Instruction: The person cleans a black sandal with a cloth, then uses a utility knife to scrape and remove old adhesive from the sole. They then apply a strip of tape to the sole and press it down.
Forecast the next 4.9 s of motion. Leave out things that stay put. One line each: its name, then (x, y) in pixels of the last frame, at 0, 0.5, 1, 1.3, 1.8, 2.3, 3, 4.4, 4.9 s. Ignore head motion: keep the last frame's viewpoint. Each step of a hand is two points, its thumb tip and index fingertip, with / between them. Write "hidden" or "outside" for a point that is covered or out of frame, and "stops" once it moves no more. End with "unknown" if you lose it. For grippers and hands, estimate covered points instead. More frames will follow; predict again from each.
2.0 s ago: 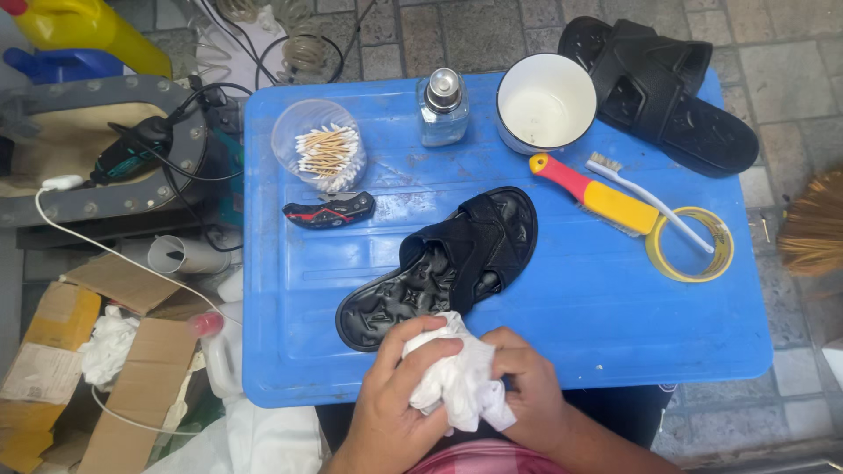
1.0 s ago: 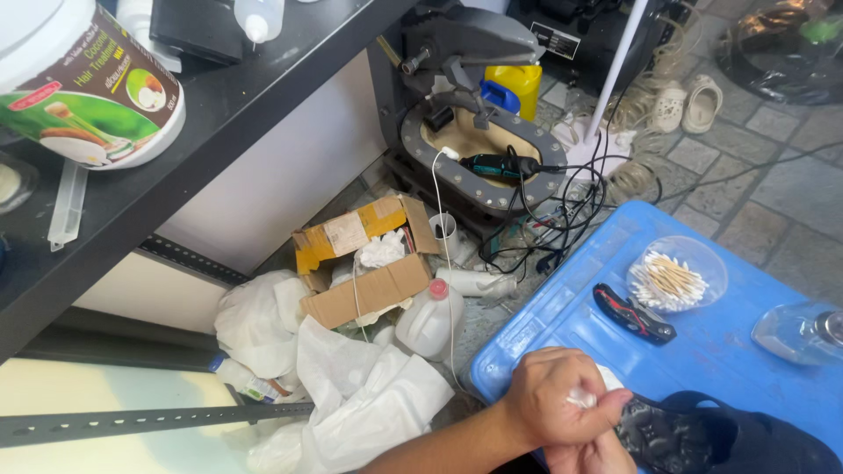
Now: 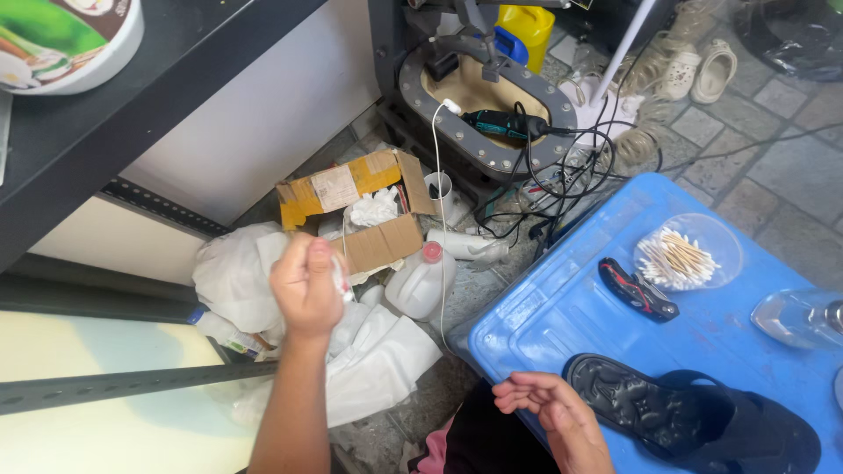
crumpled white cloth: (339, 278) (295, 279) (305, 297) (303, 278) stops
black cross-strap sandal: (692, 415) (692, 415) (692, 415) (692, 415) (692, 415) (675, 355) (683, 379) hidden (619, 371)
black and red folding utility knife: (637, 291) (637, 291) (637, 291) (637, 291) (637, 291) (637, 291) (637, 291) hidden (539, 283)
left hand: (321, 244)/(334, 265) (282, 258)/(289, 256) (312, 290)/(306, 284) (335, 309)/(330, 298) (454, 233)/(453, 229) (618, 394)/(695, 308) (647, 413)/(732, 371) (576, 330)/(582, 312) (494, 269)/(486, 242)
right hand: (560, 404)/(517, 379) (572, 402)/(542, 378) (598, 394)/(563, 374) (572, 399)/(545, 376) outside outside outside unknown

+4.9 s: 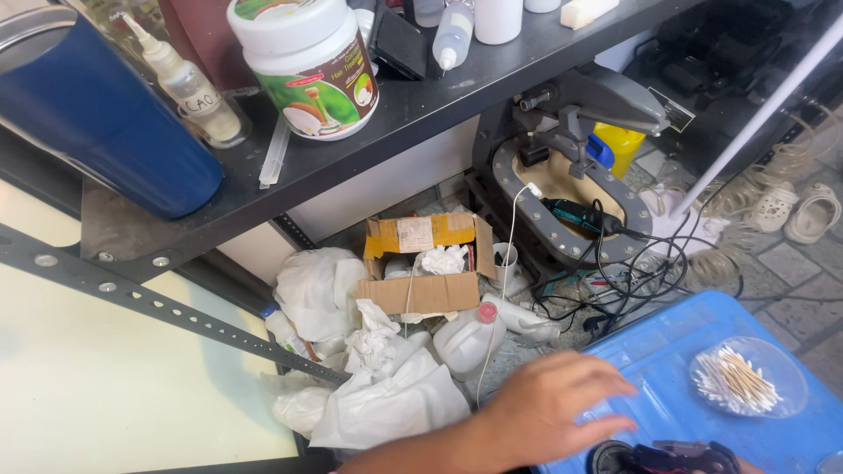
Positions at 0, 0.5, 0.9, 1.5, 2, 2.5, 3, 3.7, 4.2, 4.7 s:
black cross-strap sandal: (659, 463) (659, 463) (659, 463) (659, 463) (659, 463) (659, 463) (659, 463) (659, 463) (659, 463) outside
black and red folding utility knife: (685, 458) outside outside outside outside outside outside outside outside outside
slim clear plastic blade case: (275, 151) (552, 332) outside outside outside outside outside outside hidden hidden
left hand: (629, 419)/(625, 387) (444, 213)/(420, 174) outside/(749, 451) outside outside outside outside outside outside outside/(747, 460)

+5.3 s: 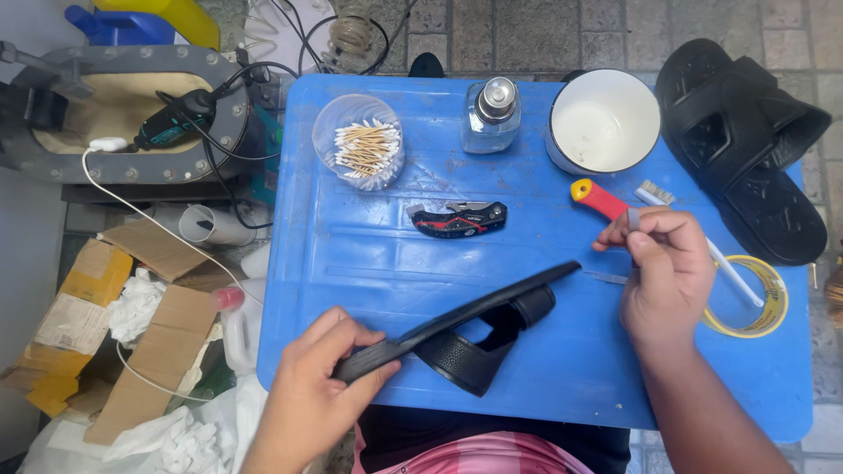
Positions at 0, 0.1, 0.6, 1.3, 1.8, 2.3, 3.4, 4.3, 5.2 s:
black cross-strap sandal: (461, 329) (461, 306) (498, 300) (520, 314) (518, 287) (501, 346) (508, 331) (504, 321) (504, 324)
thin metal blade strip: (632, 220) (629, 226) (581, 238) (597, 233) (647, 325) (644, 283) (542, 309) (535, 322) (524, 322)
left hand: (392, 367)/(376, 344) (400, 373)/(390, 349) (545, 425)/(512, 364) (507, 328)/(494, 277) (496, 299)/(459, 279) (497, 308)/(478, 296) (497, 342)/(511, 259) (489, 344)/(519, 297) (486, 347)/(515, 298)
right hand: (634, 236)/(630, 233) (632, 243)/(627, 239) (590, 252)/(581, 246) (605, 248)/(604, 241) (644, 331)/(657, 324) (639, 306)/(637, 299) (554, 312)/(557, 299) (537, 329)/(543, 319) (535, 337)/(525, 316)

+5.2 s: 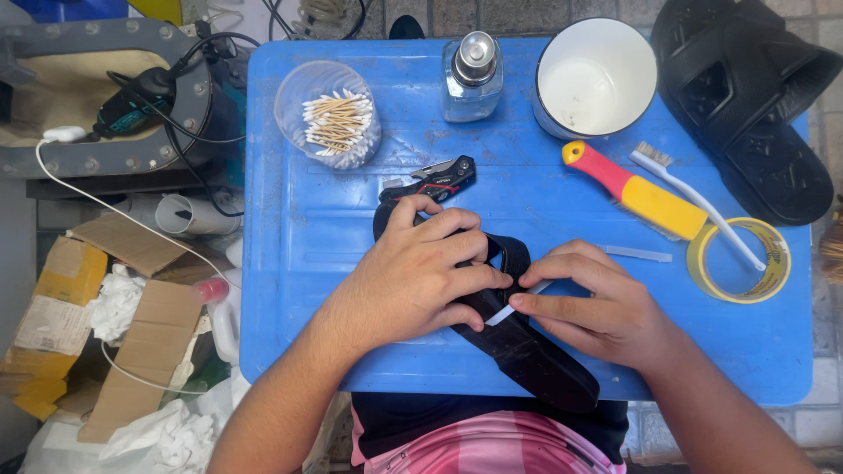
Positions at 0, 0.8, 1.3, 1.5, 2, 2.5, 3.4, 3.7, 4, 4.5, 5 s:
left hand: (477, 335)/(504, 282) (478, 338)/(505, 282) (479, 337)/(506, 281) (480, 338)/(506, 280) (478, 339)/(506, 279) (478, 337)/(506, 277) (493, 349)/(506, 272) (502, 333)/(503, 274) (499, 328)/(504, 274) stops

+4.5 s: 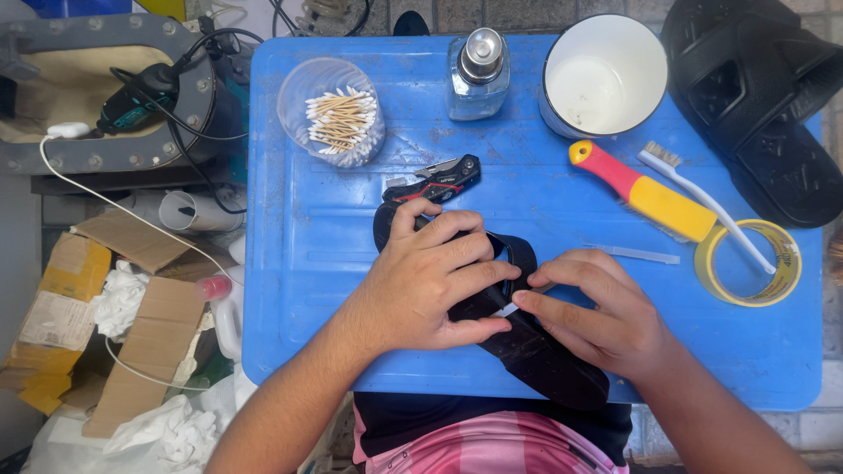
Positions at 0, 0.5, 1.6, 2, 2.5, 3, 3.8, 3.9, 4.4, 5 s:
black cross-strap sandal: (493, 309) (493, 308) (493, 307) (493, 307) (493, 306) (495, 308) (492, 306) (492, 306) (500, 295) (505, 270)
thin metal blade strip: (510, 308) (509, 308) (508, 306) (508, 305) (507, 302) (540, 280) (515, 308) (514, 307) (562, 268) (708, 183)
left hand: (500, 327)/(509, 272) (501, 326)/(508, 274) (501, 323)/(510, 272) (502, 323)/(511, 272) (500, 323)/(509, 275) (499, 326)/(512, 270) (485, 281)/(500, 266) (483, 290)/(498, 270) (487, 312)/(475, 275) (489, 295)/(464, 272)

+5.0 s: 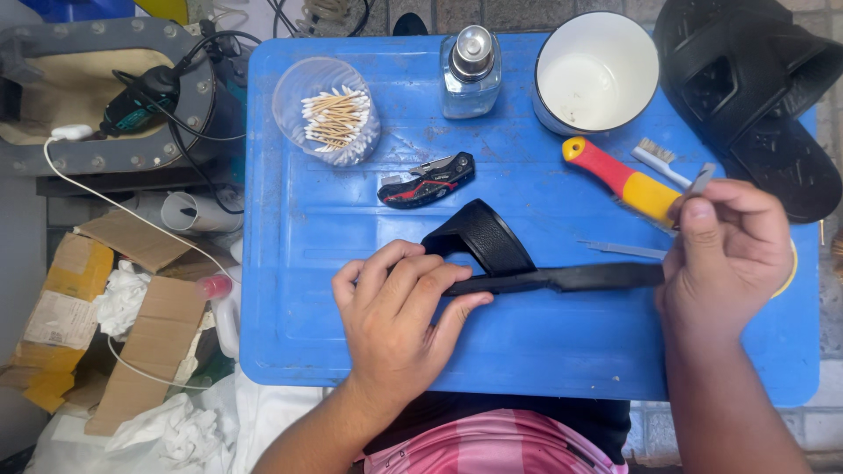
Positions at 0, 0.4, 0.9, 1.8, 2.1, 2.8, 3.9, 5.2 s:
thin metal blade strip: (699, 182) (587, 260) (515, 275) (505, 263) (508, 266) (506, 266) (502, 266) (498, 269)
left hand: (486, 294)/(461, 272) (484, 293)/(467, 262) (481, 306)/(495, 234) (460, 282)/(495, 247) (461, 284)/(501, 252) (462, 285)/(500, 255) (465, 287)/(497, 258) unknown
right hand: (692, 202)/(707, 202) (600, 288)/(609, 268) (532, 296)/(523, 273) (529, 277)/(517, 259) (530, 278)/(518, 262) (530, 276)/(519, 263) (524, 276)/(514, 263) (520, 282)/(511, 266)

